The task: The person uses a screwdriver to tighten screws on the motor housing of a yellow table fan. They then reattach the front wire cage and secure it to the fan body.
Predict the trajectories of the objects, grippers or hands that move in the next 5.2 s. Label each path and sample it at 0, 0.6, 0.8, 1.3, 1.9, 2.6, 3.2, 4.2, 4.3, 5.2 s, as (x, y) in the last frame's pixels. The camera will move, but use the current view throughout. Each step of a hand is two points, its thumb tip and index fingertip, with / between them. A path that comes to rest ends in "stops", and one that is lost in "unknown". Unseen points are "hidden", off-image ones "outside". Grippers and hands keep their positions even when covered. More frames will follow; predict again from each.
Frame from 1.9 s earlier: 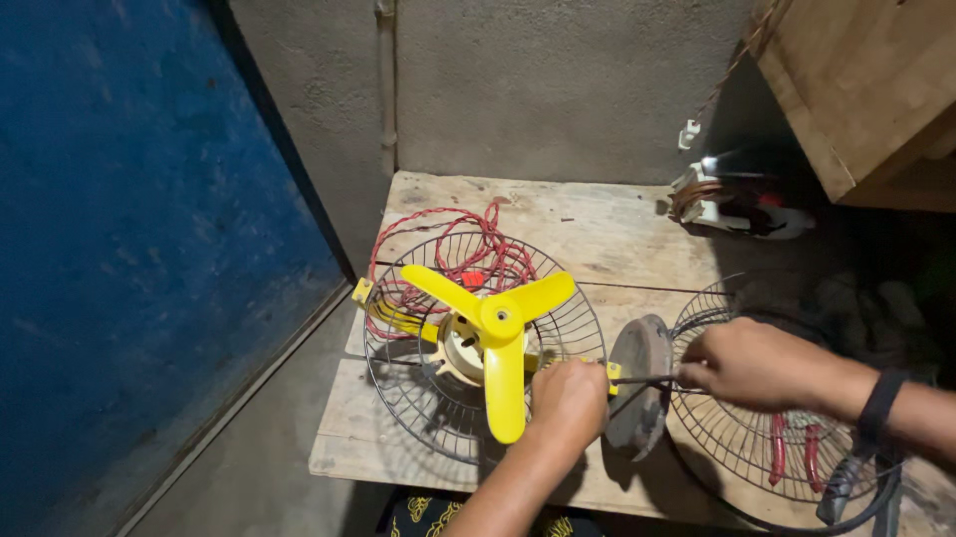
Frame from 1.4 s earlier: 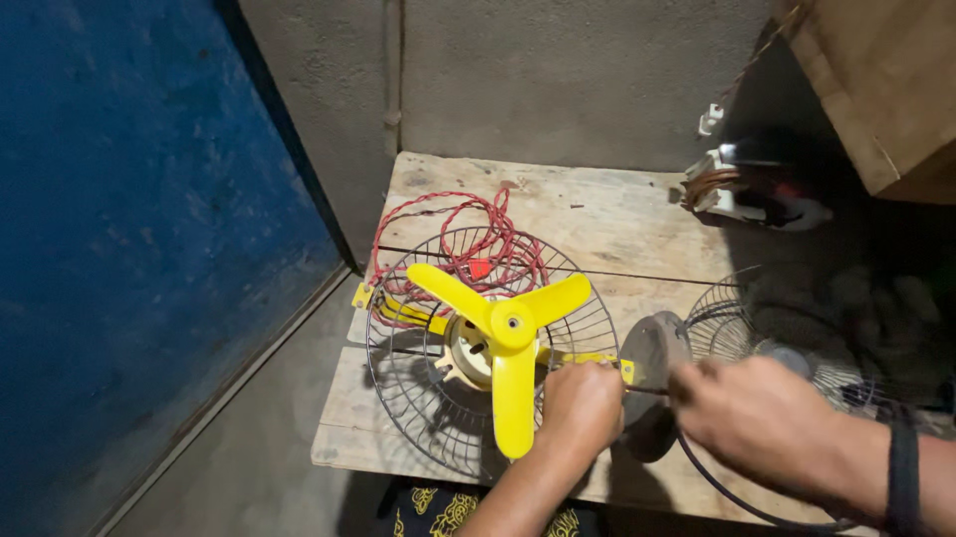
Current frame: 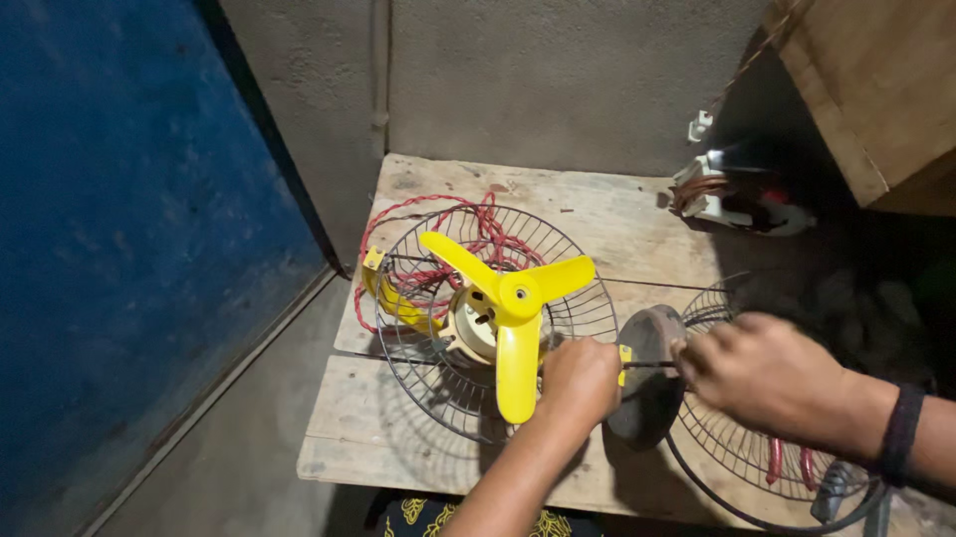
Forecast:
blue-handled screwdriver: (671, 364) (681, 364) (685, 366) (684, 359) (685, 349) (675, 355) (671, 355) (679, 365) stops
right hand: (713, 377)/(691, 347) (724, 380)/(720, 368) (728, 379)/(744, 379) (694, 361)/(723, 363) (715, 349)/(732, 348) (728, 366)/(708, 342) (710, 369)/(719, 368) (723, 382)/(692, 344) (732, 363)/(725, 350) (700, 356)/(717, 375)

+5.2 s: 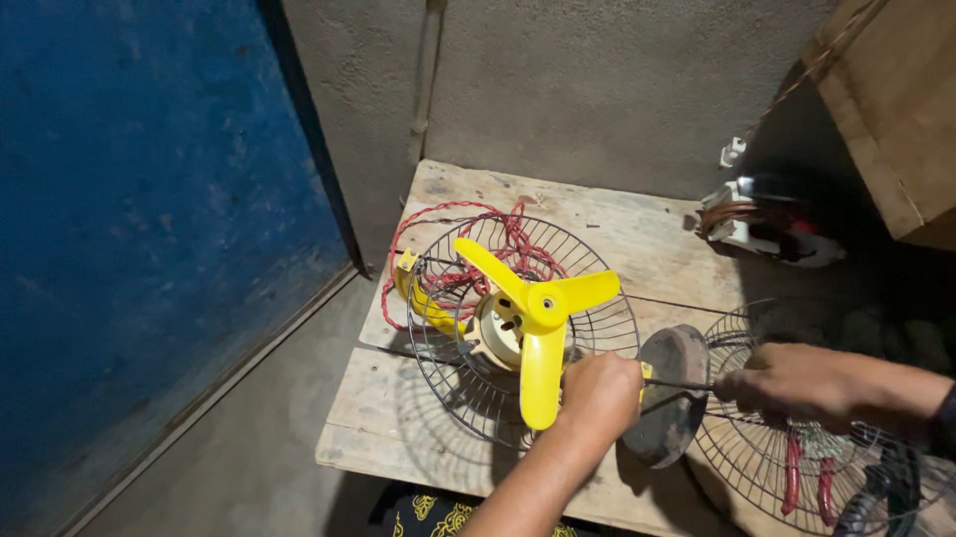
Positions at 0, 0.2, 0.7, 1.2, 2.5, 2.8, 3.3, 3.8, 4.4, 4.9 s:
blue-handled screwdriver: (707, 388) (706, 380) (693, 385) (707, 377) (712, 381) (708, 378) (711, 380) (717, 362) stops
right hand: (723, 382)/(739, 403) (741, 389)/(760, 390) (696, 384)/(746, 395) (756, 380)/(725, 341) (723, 380)/(761, 383) (738, 370)/(712, 336) (743, 372)/(715, 348) (744, 375)/(748, 357) (753, 370)/(728, 336) (743, 371)/(724, 343)

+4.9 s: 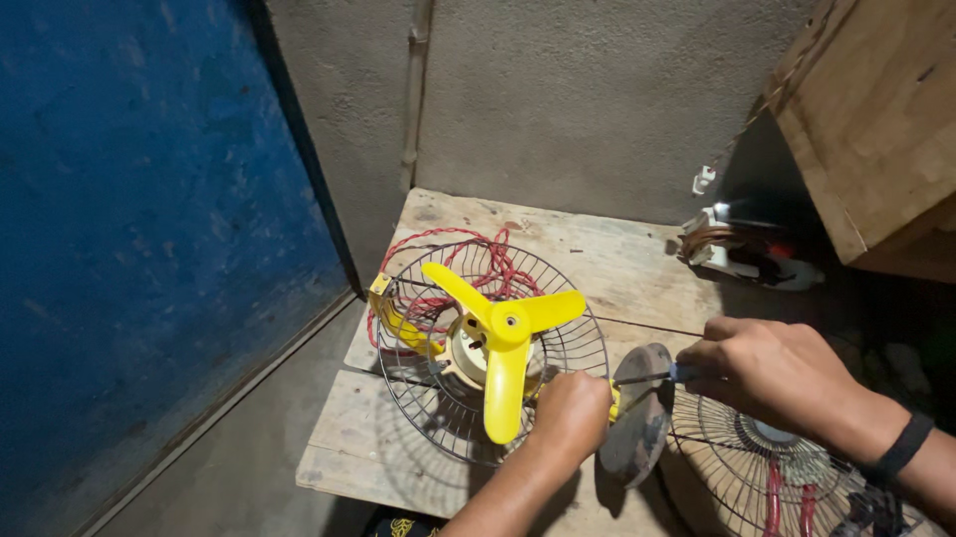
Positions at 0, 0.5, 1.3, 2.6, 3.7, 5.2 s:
right hand: (696, 388)/(680, 361) (703, 386)/(679, 358) (683, 381)/(702, 378) (678, 383)/(707, 377) (678, 388)/(714, 381) (681, 376)/(691, 369)

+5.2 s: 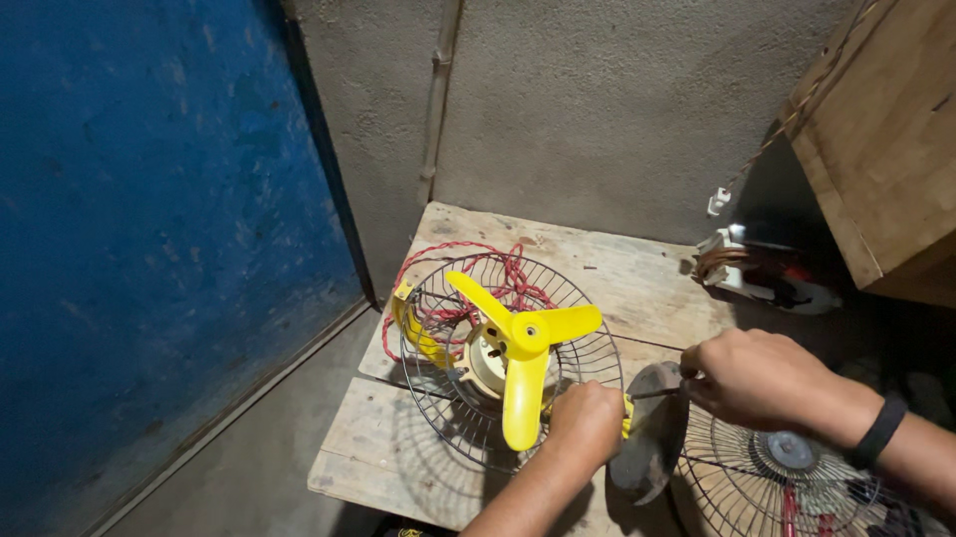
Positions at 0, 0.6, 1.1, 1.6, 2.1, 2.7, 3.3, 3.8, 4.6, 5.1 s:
blue-handled screwdriver: (680, 389) (681, 393) (685, 390) (678, 379) (632, 377) (622, 376) (617, 379) (634, 388) (608, 391) (711, 376)
left hand: (607, 422)/(609, 417) (604, 424)/(607, 417) (604, 426)/(607, 418) (608, 423)/(607, 413) (607, 421)/(607, 411) (611, 419)/(610, 412) (608, 425)/(607, 416) (609, 417)/(610, 409) (613, 430)/(610, 432) (610, 427)/(605, 394)
right hand: (695, 390)/(705, 384) (688, 404)/(708, 380) (711, 393)/(688, 359) (706, 374)/(683, 361) (644, 392)/(642, 371) (637, 393)/(638, 368) (635, 396)/(634, 359) (637, 413)/(639, 380) (632, 402)/(628, 370) (713, 381)/(730, 372)

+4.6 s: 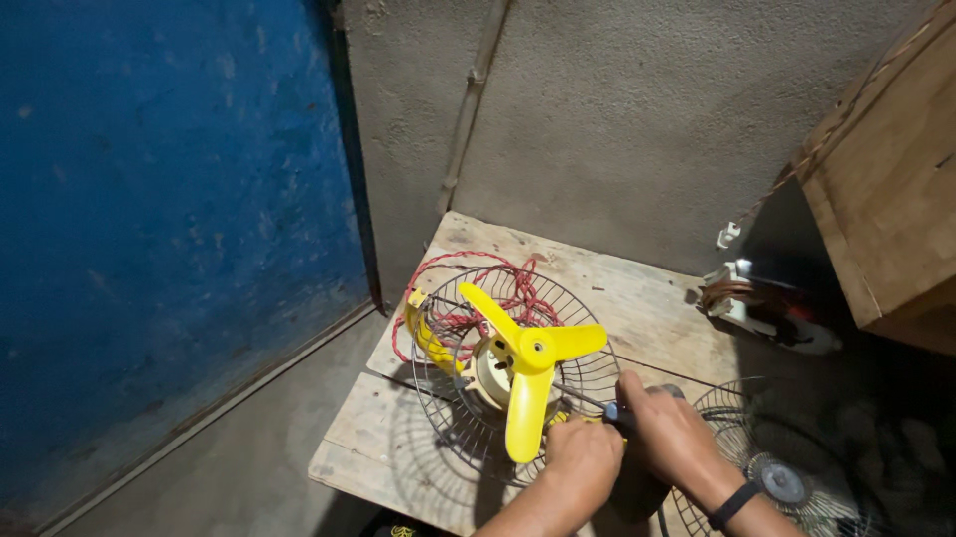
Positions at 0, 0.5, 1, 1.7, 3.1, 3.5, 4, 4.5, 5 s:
blue-handled screwdriver: (608, 409) (709, 404) hidden hidden hidden hidden hidden hidden hidden
left hand: (609, 448)/(606, 451) (607, 446)/(604, 413) (605, 438)/(601, 420) (602, 458)/(607, 420) (601, 448)/(604, 425) stops
right hand: (631, 422)/(629, 390) (710, 409)/(728, 402) (673, 443)/(678, 442) (637, 439)/(647, 425) (635, 445)/(639, 425) (635, 442)/(639, 424) (636, 445)/(641, 421) (639, 434)/(642, 420) (650, 415)/(649, 403)

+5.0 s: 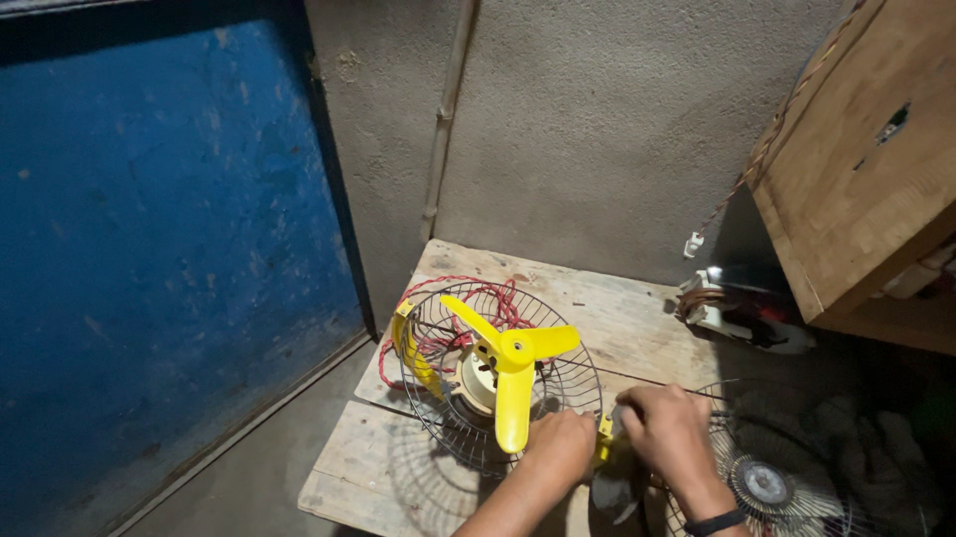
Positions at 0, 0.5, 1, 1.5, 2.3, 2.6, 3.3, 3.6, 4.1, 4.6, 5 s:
yellow table fan with wire cage: (502, 379) (501, 378) (502, 378) (502, 379) (501, 378) (502, 377) (501, 380) (499, 380) (486, 392) (505, 356) (505, 356)
small yellow plastic clip: (606, 425) (605, 429) (606, 429) (605, 431) (619, 404) (630, 385) (683, 348) (666, 315) (635, 312) (624, 341) (633, 345)
left hand: (582, 450)/(582, 429) (585, 440)/(584, 429) (583, 444)/(584, 430) (581, 451)/(582, 432) (583, 438)/(583, 429) (583, 443)/(581, 432) (579, 446)/(583, 426) (581, 443)/(581, 425) (576, 460)/(572, 435) (626, 348)/(621, 329) (632, 354)/(634, 338)
right hand: (623, 412)/(622, 401) (609, 420)/(614, 412) (612, 422)/(617, 412) (612, 425)/(613, 410) (624, 402)/(625, 395) (644, 387)/(634, 386) (698, 355)/(685, 361) (677, 320)/(669, 320) (653, 310)/(641, 313) (639, 346)/(627, 349) (662, 336)/(643, 349)

